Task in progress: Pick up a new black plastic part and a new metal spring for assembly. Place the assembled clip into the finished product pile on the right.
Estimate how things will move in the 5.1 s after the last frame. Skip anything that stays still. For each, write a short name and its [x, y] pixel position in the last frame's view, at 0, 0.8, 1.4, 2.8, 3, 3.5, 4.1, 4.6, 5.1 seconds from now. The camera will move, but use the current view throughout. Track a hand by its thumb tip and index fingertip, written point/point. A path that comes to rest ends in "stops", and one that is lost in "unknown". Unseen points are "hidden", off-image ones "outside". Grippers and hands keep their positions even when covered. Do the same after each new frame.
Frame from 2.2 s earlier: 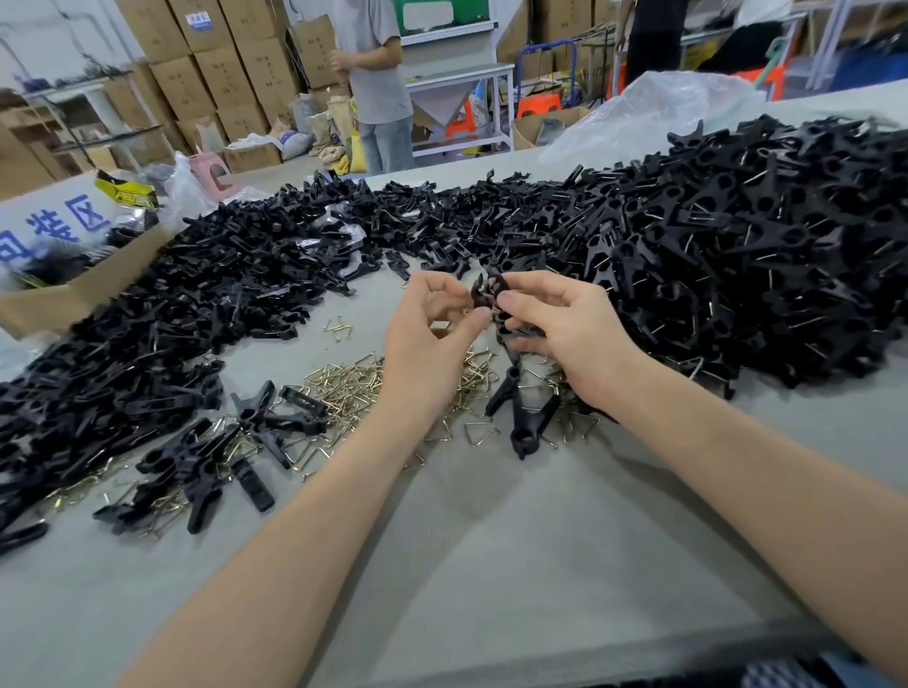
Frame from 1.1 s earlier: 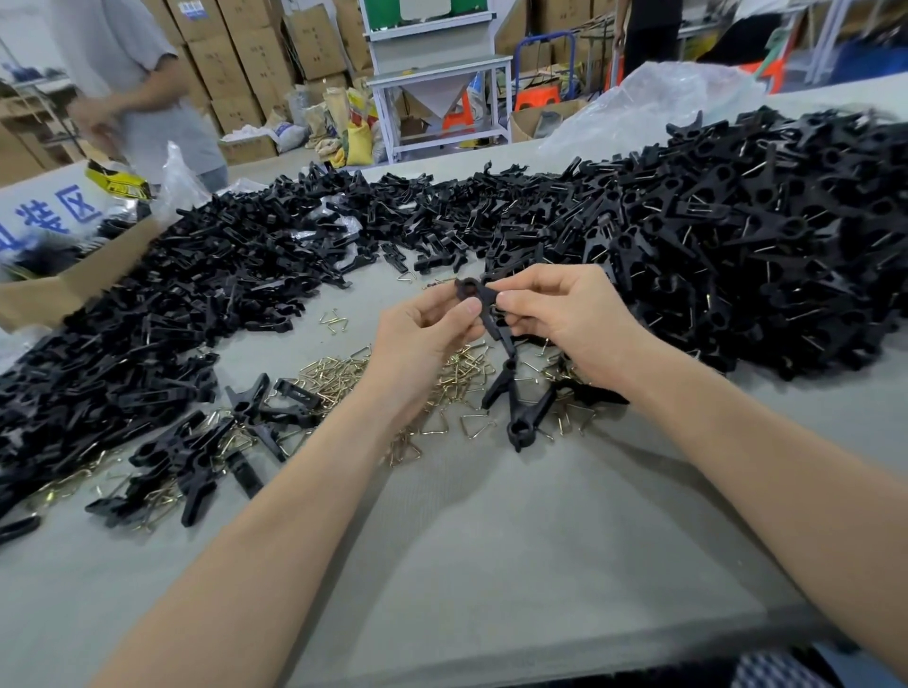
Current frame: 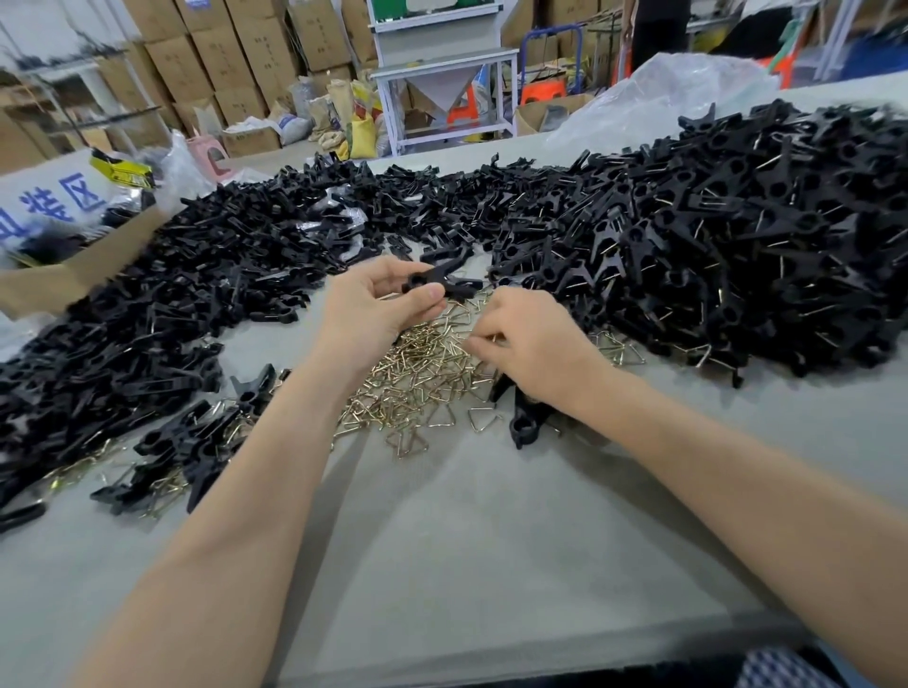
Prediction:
black plastic clip: [443, 279] [475, 296] [481, 294] [497, 289] [492, 290] [496, 298] [494, 293] [479, 303] [621, 155]
left hand: [440, 292]/[432, 271] [472, 314]/[471, 289] [479, 311]/[478, 285] [519, 304]/[511, 279] [515, 306]/[507, 263] [525, 318]/[520, 280] [522, 306]/[495, 282] [488, 317]/[485, 292] [422, 321]/[388, 289]
right hand: [458, 333]/[473, 349] [499, 279]/[494, 294] [499, 283]/[492, 296] [493, 266]/[469, 291] [492, 277]/[467, 299] [493, 298]/[478, 315] [504, 271]/[499, 289] [491, 334]/[482, 279] [600, 176]/[618, 171]

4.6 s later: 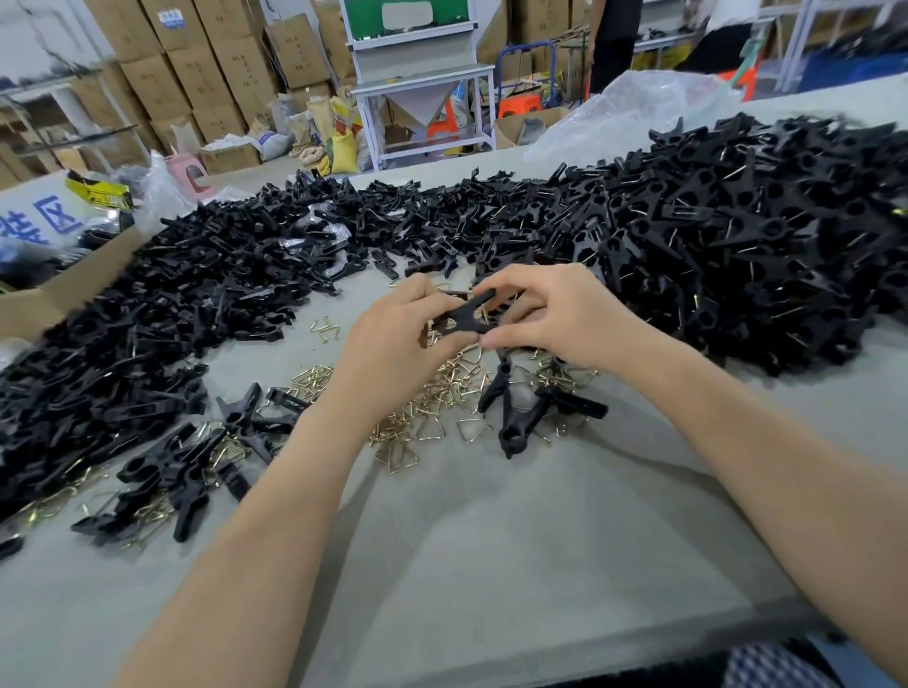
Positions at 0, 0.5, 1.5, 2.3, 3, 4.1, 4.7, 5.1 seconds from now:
black plastic clip: [465, 315] [595, 169] hidden hidden hidden hidden hidden hidden
black plastic clip: hidden hidden [415, 289] hidden hidden [399, 291] [452, 307] [461, 300]
left hand: [474, 329]/[470, 303] [409, 335]/[375, 304] [400, 291]/[421, 282] [243, 346]/[232, 349] [493, 171]/[508, 204] [453, 280]/[435, 310] [460, 312]/[466, 279] [445, 308]/[462, 280]
right hand: [478, 345]/[467, 292] [576, 190]/[594, 185] [466, 372]/[437, 351] [454, 378]/[468, 380] [479, 361]/[461, 381] [464, 316]/[466, 309] [475, 302]/[479, 300] [477, 314]/[475, 294]

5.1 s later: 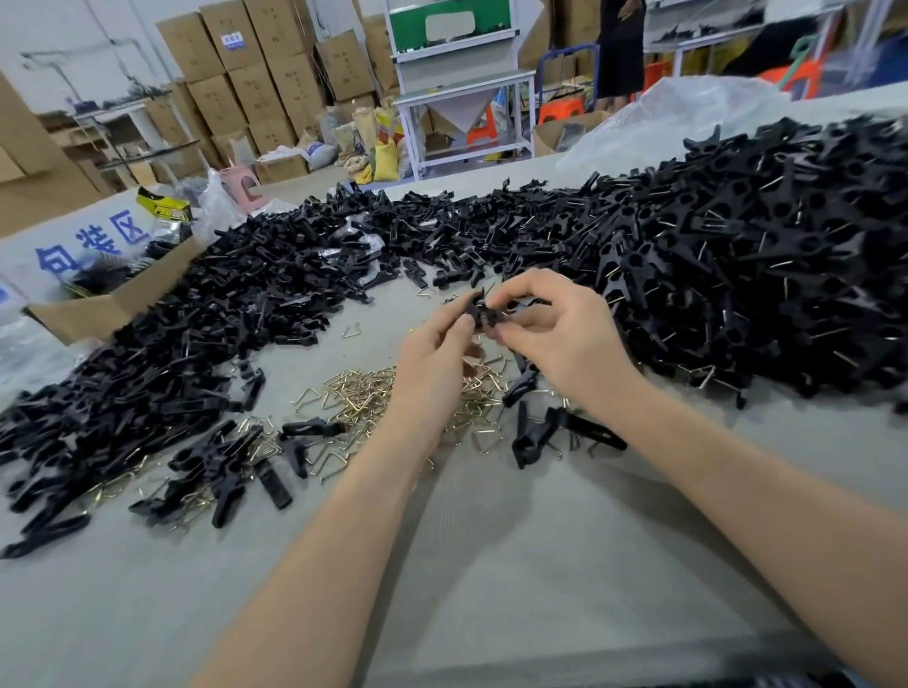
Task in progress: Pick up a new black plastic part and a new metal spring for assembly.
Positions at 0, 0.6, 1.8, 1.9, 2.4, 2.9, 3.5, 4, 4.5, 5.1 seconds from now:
left hand: [465, 319]/[482, 292] [476, 321]/[477, 310] [484, 329]/[487, 319] [487, 327]/[491, 320] [487, 339]/[485, 311] [490, 345]/[490, 321] [493, 339]/[492, 307] [489, 344]/[480, 290] [491, 344]/[484, 293] [485, 331]/[476, 301]
right hand: [495, 326]/[491, 307] [506, 318]/[504, 319] [489, 338]/[482, 311] [488, 329]/[483, 306] [498, 322]/[492, 308] [497, 332]/[491, 320] [501, 325]/[490, 309] [493, 329]/[486, 313] [498, 336]/[493, 331] [496, 327]/[494, 307]

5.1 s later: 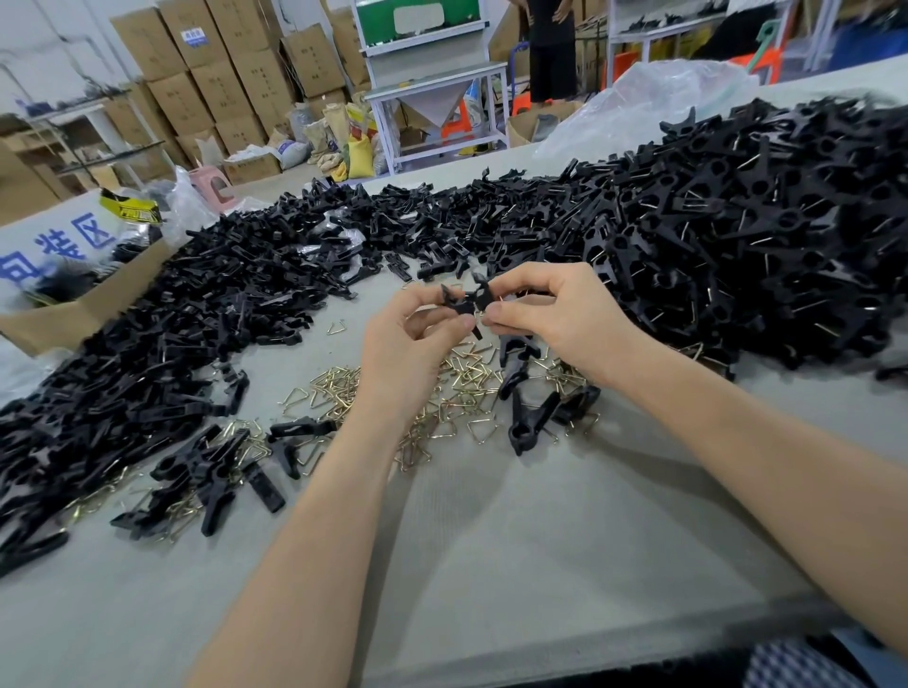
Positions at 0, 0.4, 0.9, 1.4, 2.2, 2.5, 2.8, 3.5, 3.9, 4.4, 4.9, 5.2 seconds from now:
black plastic clip: [470, 302] [471, 303] [472, 303] [472, 312] [466, 313] [466, 315] [469, 316] [481, 322] [484, 325] [487, 299] [503, 320] [494, 317]
left hand: [475, 319]/[464, 289] [473, 317]/[474, 289] [469, 311]/[477, 290] [472, 318]/[481, 297] [475, 336]/[457, 309] [476, 335]/[454, 313] [481, 339]/[458, 319] [490, 343]/[467, 322] [491, 347]/[473, 327] [495, 319]/[484, 304] [519, 332]/[500, 322] [513, 333]/[493, 312]
right hand: [485, 314]/[483, 294] [485, 313]/[480, 295] [487, 311]/[484, 296] [485, 325]/[480, 311] [513, 303]/[498, 284] [503, 314]/[494, 304] [500, 310]/[506, 290] [496, 319]/[499, 291] [491, 323]/[492, 303] [510, 270]/[481, 280] [493, 275]/[476, 302] [483, 287]/[464, 315]

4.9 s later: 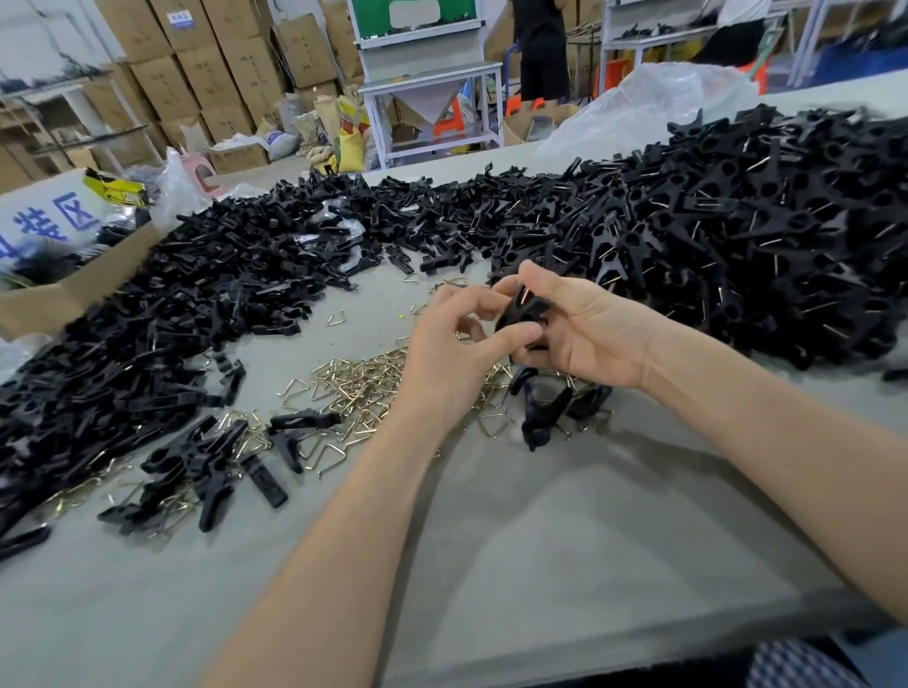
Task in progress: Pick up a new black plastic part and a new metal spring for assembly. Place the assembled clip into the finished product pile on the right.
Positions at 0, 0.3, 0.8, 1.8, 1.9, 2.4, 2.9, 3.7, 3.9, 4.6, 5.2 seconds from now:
black plastic clip: [521, 312] [511, 309] [505, 309] [503, 304] [503, 306] hidden hidden hidden hidden hidden hidden
black plastic clip: hidden hidden hidden hidden hidden hidden hidden hidden [287, 434] [494, 301] [494, 274]
left hand: [536, 326]/[517, 314] [527, 327]/[510, 304] [525, 323]/[505, 304] [511, 330]/[510, 310] [512, 330]/[520, 304] [402, 346]/[387, 337] [424, 306]/[440, 304] [378, 356]/[375, 333] [325, 444]/[321, 407] [516, 321]/[510, 278] [498, 297]/[486, 265]
right hand: [514, 265]/[494, 293] [502, 278]/[478, 307] [501, 289]/[477, 302] [484, 322]/[490, 293] [493, 323]/[495, 301] [579, 250]/[612, 186] [452, 339]/[441, 292] [528, 306]/[516, 304] [519, 315]/[501, 314] [501, 296]/[502, 283] [507, 286]/[501, 284]

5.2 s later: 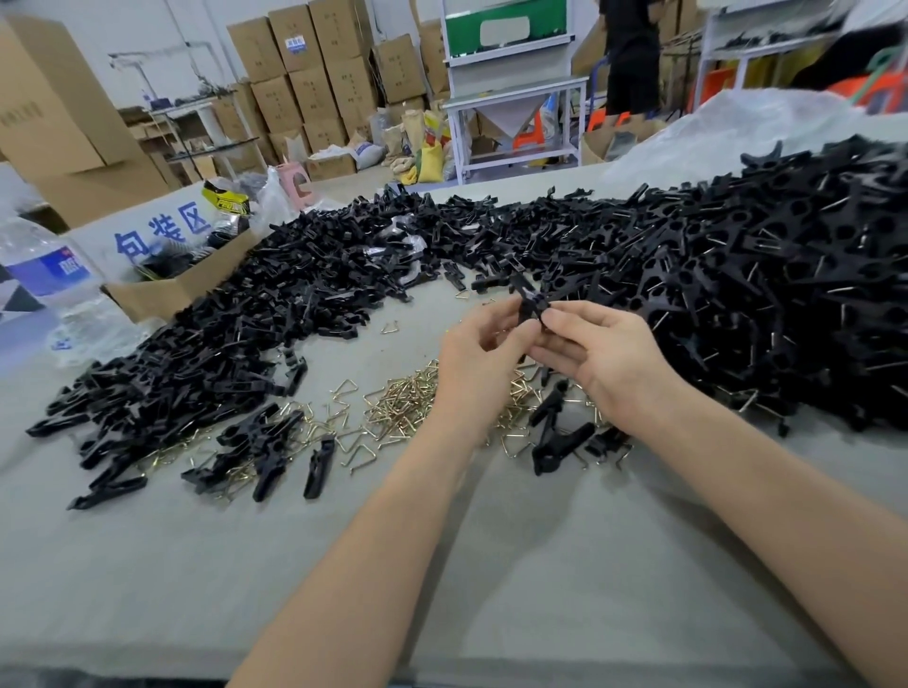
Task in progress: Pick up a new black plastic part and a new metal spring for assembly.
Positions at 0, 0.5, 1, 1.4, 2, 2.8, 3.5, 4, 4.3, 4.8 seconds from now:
black plastic clip: [531, 302] [535, 313] [522, 311] [522, 318] [536, 324] [535, 320] [534, 321] [542, 321] [535, 314] [541, 327]
left hand: [532, 324]/[525, 292] [547, 326]/[538, 296] [528, 310]/[503, 297] [529, 326]/[533, 317] [525, 325]/[547, 319] [524, 322]/[540, 314] [532, 326]/[549, 312] [535, 336]/[532, 312] [531, 335]/[519, 311] [544, 356]/[526, 329]
right hand: [542, 314]/[536, 312] [550, 318]/[544, 336] [534, 319]/[537, 314] [540, 317]/[531, 307] [556, 310]/[535, 302] [558, 304]/[540, 298] [556, 308]/[538, 301] [566, 307]/[548, 300] [570, 297]/[567, 270] [561, 306]/[564, 303]

